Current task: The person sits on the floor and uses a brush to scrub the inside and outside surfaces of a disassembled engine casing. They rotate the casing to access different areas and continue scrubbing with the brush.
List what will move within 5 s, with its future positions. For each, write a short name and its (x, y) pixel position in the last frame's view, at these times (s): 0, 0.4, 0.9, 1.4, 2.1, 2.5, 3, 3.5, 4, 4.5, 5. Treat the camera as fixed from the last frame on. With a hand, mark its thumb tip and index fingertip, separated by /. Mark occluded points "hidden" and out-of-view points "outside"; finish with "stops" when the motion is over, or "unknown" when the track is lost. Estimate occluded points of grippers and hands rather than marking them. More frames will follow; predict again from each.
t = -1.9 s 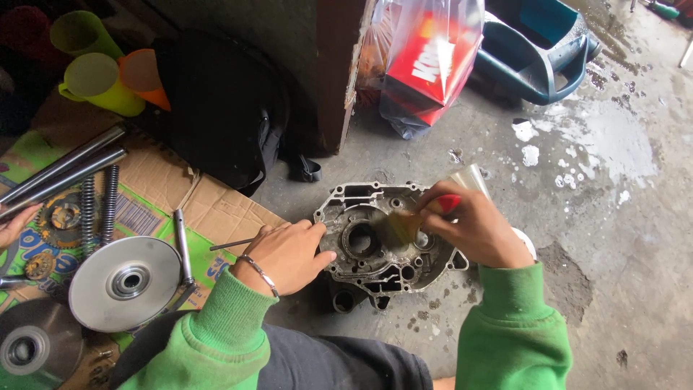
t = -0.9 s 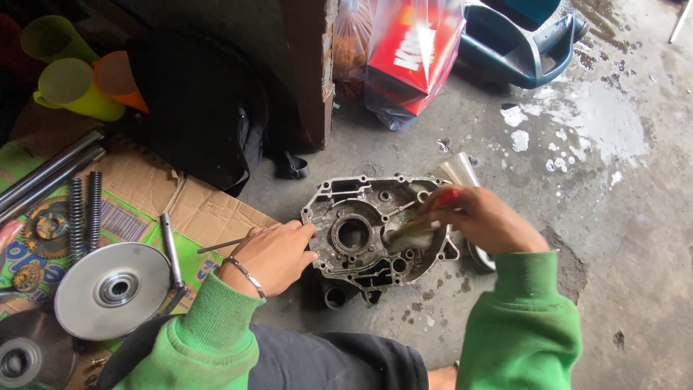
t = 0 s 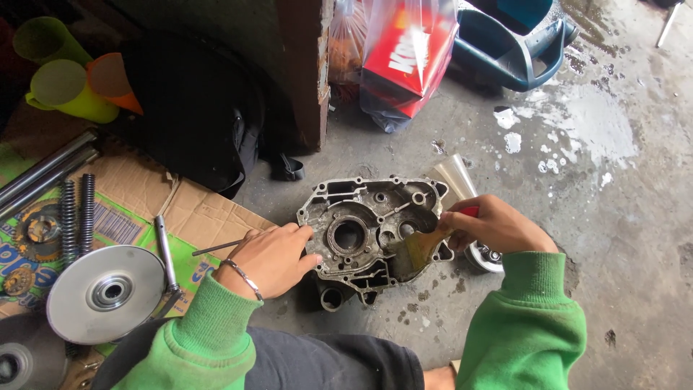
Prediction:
paintbrush with red-tipped wooden handle: (431, 241) (455, 187) (373, 188) (400, 190) (374, 211) (376, 211) (388, 204) (414, 200) (412, 200) (382, 196) (390, 196)
left hand: (313, 255)/(309, 240) (319, 254)/(305, 244) (315, 254)/(310, 239) (368, 233)/(363, 205) (373, 229)/(373, 213) (368, 230)/(369, 213) (386, 207)/(373, 202) (412, 210)/(395, 199) (407, 211)/(387, 202) (374, 204)/(359, 199) (378, 209)/(368, 203)
right hand: (442, 219)/(438, 227) (470, 183)/(463, 176) (388, 197)/(378, 184) (404, 197)/(400, 187) (476, 285)/(482, 254) (451, 272)/(455, 249) (507, 281)/(501, 252) (523, 286)/(514, 254) stops

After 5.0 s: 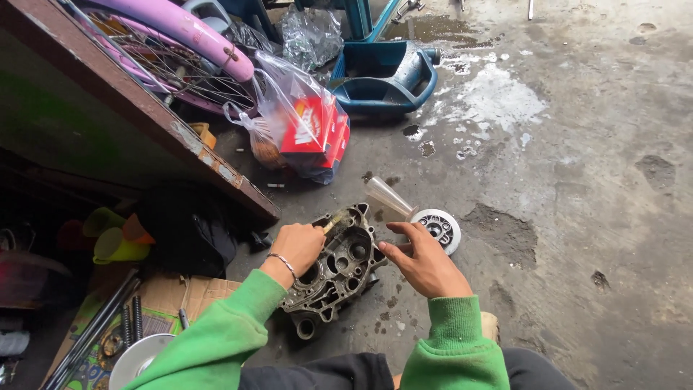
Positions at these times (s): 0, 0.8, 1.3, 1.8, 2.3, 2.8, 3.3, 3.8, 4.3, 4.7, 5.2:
paintbrush with red-tipped wooden handle: (327, 226) (328, 230) (335, 228) (335, 225) (327, 253) (329, 253) (335, 261) (339, 279) (353, 242) (342, 240) (347, 240)
left hand: (319, 239)/(313, 238) (323, 228)/(318, 232) (328, 228)/(321, 231) (327, 232)/(322, 229) (316, 265)/(311, 260) (324, 259)/(316, 262) (331, 269)/(321, 272) (333, 315)/(334, 297) (373, 354)/(377, 332) (387, 357)/(389, 341) (374, 330)/(371, 325)
right hand: (376, 244)/(385, 227) (377, 245)/(385, 227) (381, 246)/(389, 227) (382, 247)/(390, 228) (381, 246)/(389, 228) (381, 246)/(389, 228) (385, 245)/(392, 228) (360, 265)/(367, 280) (367, 262)/(362, 248) (352, 247)/(359, 227) (355, 233)/(358, 229)

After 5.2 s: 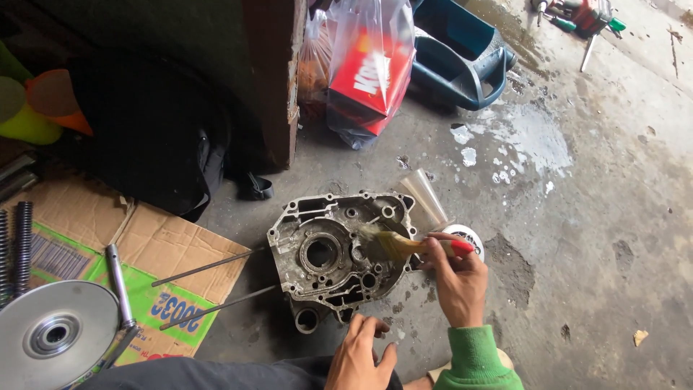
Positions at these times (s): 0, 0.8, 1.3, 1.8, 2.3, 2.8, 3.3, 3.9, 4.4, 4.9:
paintbrush with red-tipped wooden handle: (412, 247) (399, 253) (372, 231) (404, 229) (381, 231) (386, 238) (392, 239) (392, 232) (396, 227) (404, 224)
left hand: (395, 346)/(387, 337) (404, 358)/(398, 358) (393, 346)/(387, 339) (394, 348)/(391, 343) (394, 349)/(395, 341) (401, 353)/(397, 350) stops
right hand: (429, 245)/(427, 239) (406, 246)/(412, 243) (369, 217)/(381, 223) (411, 204)/(409, 206) (381, 214)/(394, 225) (385, 224)/(391, 228) (395, 228)/(390, 228) (400, 230)/(393, 227) (400, 229)/(394, 222) (403, 226)/(398, 221)

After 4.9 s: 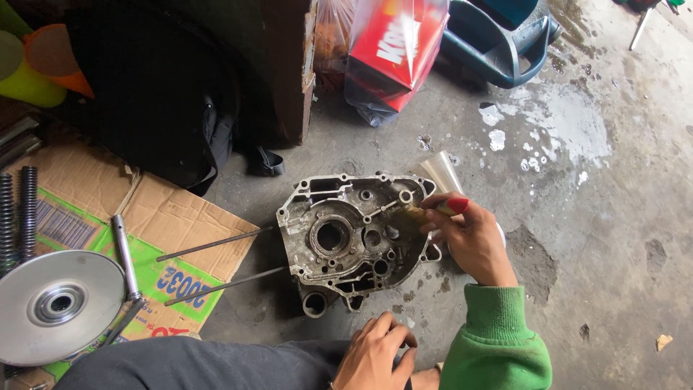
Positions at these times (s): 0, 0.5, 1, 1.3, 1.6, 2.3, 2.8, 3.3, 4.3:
paintbrush with red-tipped wooden handle: (427, 212) (412, 225) (334, 252) (371, 239) (348, 221) (366, 242) (384, 238) (378, 246) (378, 232)
left hand: (414, 351)/(409, 346) (400, 332)/(390, 326) (399, 334)/(389, 328) (404, 340)/(391, 326) (404, 340)/(391, 326) (397, 353)/(397, 330) (401, 351)/(396, 335) (405, 351)/(397, 334) (407, 353)/(397, 336)
right hand: (426, 215)/(421, 209) (417, 217)/(418, 224) (347, 248)/(349, 249) (383, 223)/(375, 228) (361, 221)/(354, 214) (393, 244)/(387, 227) (408, 251)/(392, 240) (396, 236)/(385, 239) (393, 227)/(389, 222)

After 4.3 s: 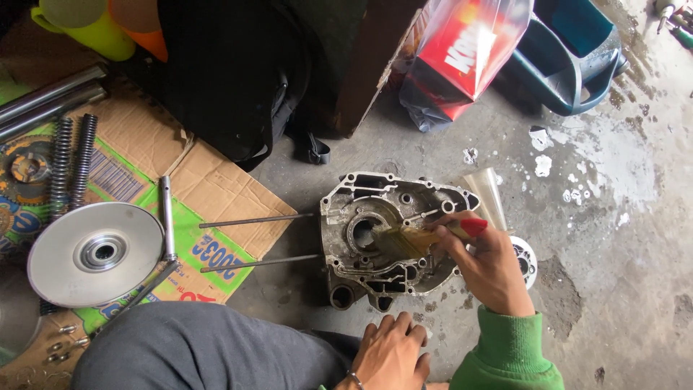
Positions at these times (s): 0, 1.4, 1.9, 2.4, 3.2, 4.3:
paintbrush with red-tipped wooden handle: (424, 237) (371, 238) (377, 242) (391, 252) (434, 293) (391, 251)
left hand: (428, 362)/(419, 343) (429, 364)/(418, 346) (422, 346)/(407, 330) (416, 339)/(409, 330) (434, 319)/(422, 271) (359, 247)/(367, 242)
right hand: (441, 235)/(437, 228) (381, 261)/(370, 250) (389, 236)/(388, 235) (409, 247)/(405, 244) (446, 336)/(417, 289) (483, 248)/(471, 221)

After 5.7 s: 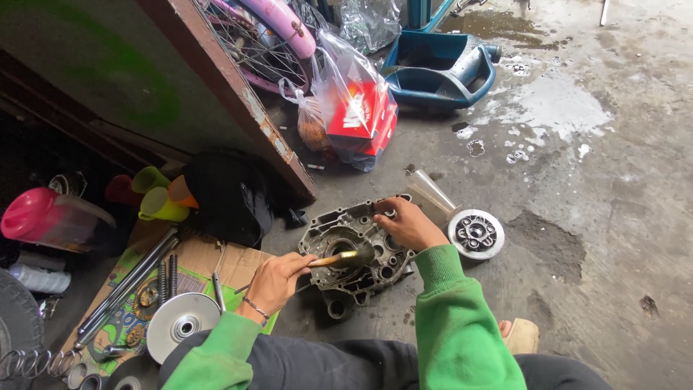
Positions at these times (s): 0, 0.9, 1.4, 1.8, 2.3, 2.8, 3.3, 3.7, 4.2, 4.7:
paintbrush with red-tipped wooden handle: (334, 259) (327, 250) (320, 228) (329, 237) (376, 205) (346, 205) (352, 213) (352, 218) (357, 209) (351, 220)
left hand: (309, 267)/(317, 259) (304, 273)/(314, 256) (304, 250)/(305, 235) (322, 244)/(319, 238) (321, 258)/(314, 254) (327, 272)/(324, 258) (332, 279)/(329, 262) (333, 281)/(332, 265) (331, 281)/(330, 266) (334, 287)/(334, 269)
right hand: (375, 218)/(375, 208) (379, 215)/(381, 206) (382, 212)/(380, 203) (335, 251)/(333, 228) (377, 203)/(374, 198) (357, 211)/(348, 207) (356, 219)/(357, 215) (351, 223)/(351, 219) (354, 207)/(364, 199) (344, 224)/(343, 215)

